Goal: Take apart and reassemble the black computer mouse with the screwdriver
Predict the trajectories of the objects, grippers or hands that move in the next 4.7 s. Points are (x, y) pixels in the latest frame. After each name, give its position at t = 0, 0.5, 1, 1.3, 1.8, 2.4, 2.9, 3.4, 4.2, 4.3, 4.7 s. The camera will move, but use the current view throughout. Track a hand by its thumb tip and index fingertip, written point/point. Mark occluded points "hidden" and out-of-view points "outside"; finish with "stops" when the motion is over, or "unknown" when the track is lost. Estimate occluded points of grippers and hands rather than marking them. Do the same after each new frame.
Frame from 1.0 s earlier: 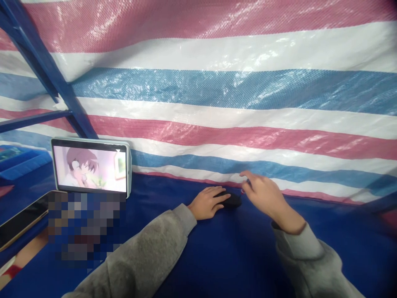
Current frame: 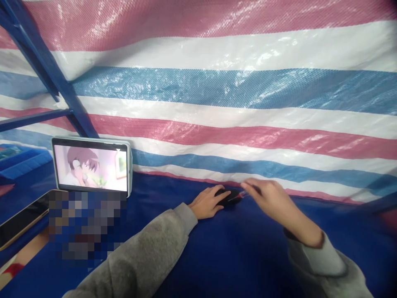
small red and clear screwdriver: (241, 195) (223, 222) stops
left hand: (225, 207)/(232, 192) (221, 194)/(224, 187) (220, 194)/(224, 188) (222, 198)/(225, 191) (219, 195)/(222, 195) (219, 196)/(221, 194) (219, 196)/(220, 197) (218, 196)/(219, 198) (219, 195)/(220, 197) (222, 202)/(224, 196) (224, 204)/(224, 194)
right hand: (244, 184)/(243, 189) (237, 225)/(230, 225) (232, 201)/(230, 191) (232, 201)/(231, 194) (230, 204)/(229, 193) (230, 204)/(230, 193) (229, 204)/(229, 192) (229, 204)/(229, 192) (229, 204)/(229, 192) (229, 205)/(229, 192) (233, 207)/(229, 189)

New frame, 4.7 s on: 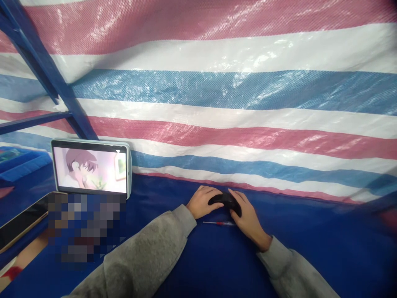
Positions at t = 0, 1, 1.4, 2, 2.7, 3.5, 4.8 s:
small red and clear screwdriver: (220, 223) (228, 219) (237, 182) (237, 185) (241, 185) (241, 186) (243, 187)
right hand: (233, 208)/(229, 190) (237, 216)/(235, 218) (240, 178)/(240, 182) (239, 182)/(238, 184) (244, 182)/(242, 184) (244, 182)/(242, 185) (245, 181)/(237, 177)

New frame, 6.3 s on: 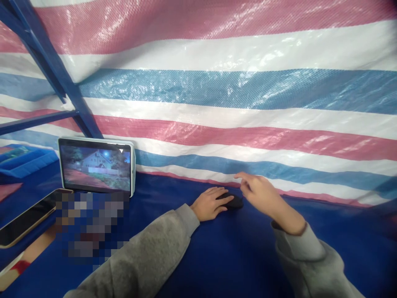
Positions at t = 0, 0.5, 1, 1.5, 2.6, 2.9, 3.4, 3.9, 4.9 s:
right hand: (243, 181)/(235, 178) (250, 179)/(241, 174) (250, 180)/(241, 175) (248, 183)/(239, 177) (248, 182)/(239, 177) (247, 180)/(240, 174) (246, 183)/(236, 174) (245, 179)/(239, 174) (246, 181)/(243, 175)

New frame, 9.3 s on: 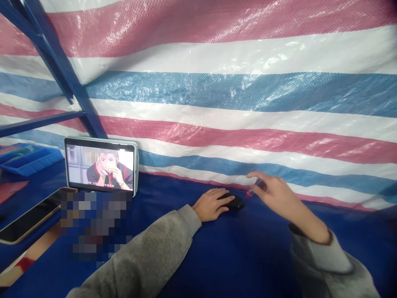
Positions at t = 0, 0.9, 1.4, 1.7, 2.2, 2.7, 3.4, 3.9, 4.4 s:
small red and clear screwdriver: (251, 191) (224, 228) stops
black computer mouse body: (231, 202) (227, 198) (228, 207) (230, 209) stops
black mouse top shell: hidden hidden (228, 204) (230, 205) (229, 196) (225, 194) (224, 187) stops
green mouse circuit board: hidden hidden hidden hidden hidden (226, 210) (226, 210) (229, 198) (232, 196)
left hand: (229, 209)/(235, 198) (226, 199)/(227, 192) (228, 215)/(229, 194) (224, 219)/(230, 192) (224, 202)/(225, 190) (215, 190)/(219, 183) (222, 211)/(221, 204) (228, 202)/(228, 194) (230, 201)/(231, 189)
right hand: (253, 184)/(247, 178) (231, 214)/(227, 211) (229, 213)/(227, 196) (229, 214)/(229, 199) (235, 203)/(233, 193) (237, 201)/(234, 190) (237, 200)/(233, 193) (232, 207)/(232, 192) (235, 202)/(236, 192)

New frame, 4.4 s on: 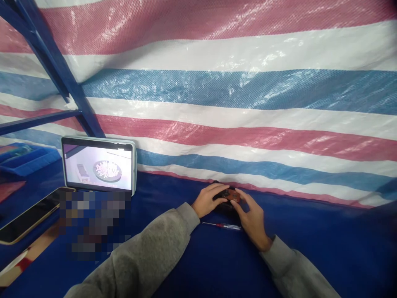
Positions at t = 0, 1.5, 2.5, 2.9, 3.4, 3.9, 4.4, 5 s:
left hand: (229, 200)/(230, 188) (224, 197)/(229, 189) (224, 197)/(227, 187) (223, 196)/(228, 185) (223, 197)/(227, 185) (224, 197)/(228, 185) (223, 195)/(227, 184) (221, 193)/(224, 182)

